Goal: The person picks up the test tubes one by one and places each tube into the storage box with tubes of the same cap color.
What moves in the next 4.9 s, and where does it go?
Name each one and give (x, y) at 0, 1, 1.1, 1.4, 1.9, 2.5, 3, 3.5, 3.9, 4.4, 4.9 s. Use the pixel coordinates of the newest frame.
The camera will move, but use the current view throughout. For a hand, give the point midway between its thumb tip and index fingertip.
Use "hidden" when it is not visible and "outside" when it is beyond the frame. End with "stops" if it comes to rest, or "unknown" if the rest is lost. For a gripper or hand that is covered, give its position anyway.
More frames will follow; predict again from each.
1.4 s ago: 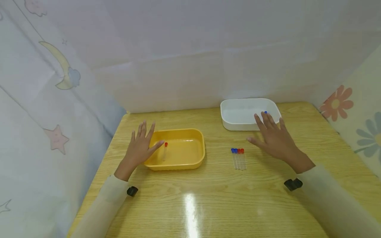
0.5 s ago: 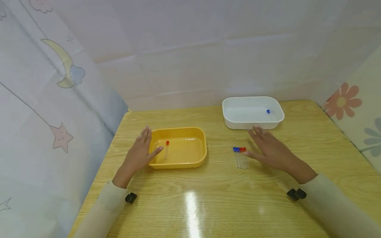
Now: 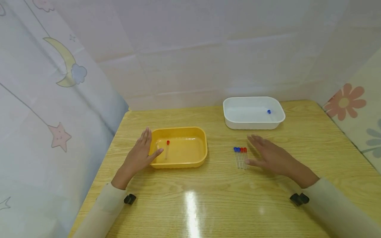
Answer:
red-capped test tube: (246, 157) (246, 157) (246, 157) (246, 157) (246, 157) (246, 157) (248, 158) (247, 155) (246, 152) (239, 150) (234, 148)
right hand: (252, 149) (251, 156) (251, 156) (251, 158) (251, 159) (250, 160) (251, 160) (251, 156) (249, 154) (242, 151) (236, 149)

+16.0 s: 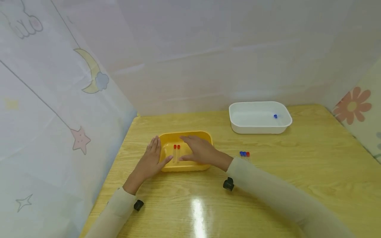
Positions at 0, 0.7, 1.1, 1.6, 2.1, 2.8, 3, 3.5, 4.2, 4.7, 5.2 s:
right hand: (183, 149) (185, 152) (190, 153) (196, 155) (203, 154) (212, 159) (215, 160) (224, 159) (233, 160) (240, 160) (245, 160)

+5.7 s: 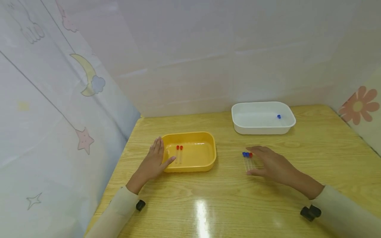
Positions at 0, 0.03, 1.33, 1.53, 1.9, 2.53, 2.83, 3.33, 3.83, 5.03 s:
red-capped test tube: (252, 163) (252, 163) (252, 163) (252, 163) (252, 163) (253, 162) (252, 160) (249, 158) (245, 157) (238, 152)
right hand: (252, 161) (252, 161) (255, 164) (255, 164) (255, 165) (256, 163) (255, 161) (252, 160) (248, 159) (240, 153)

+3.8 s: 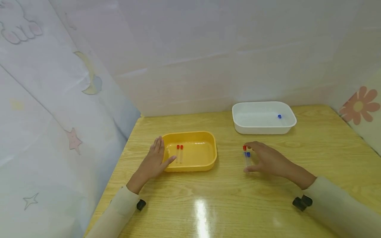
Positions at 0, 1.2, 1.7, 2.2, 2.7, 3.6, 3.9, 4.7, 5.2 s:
red-capped test tube: (246, 157) (239, 152) (232, 152) (226, 150) (221, 151) (212, 152) (210, 153) (202, 155) (196, 155)
right hand: (249, 159) (241, 153) (235, 153) (229, 151) (224, 152) (215, 154) (212, 154) (204, 157) (198, 157)

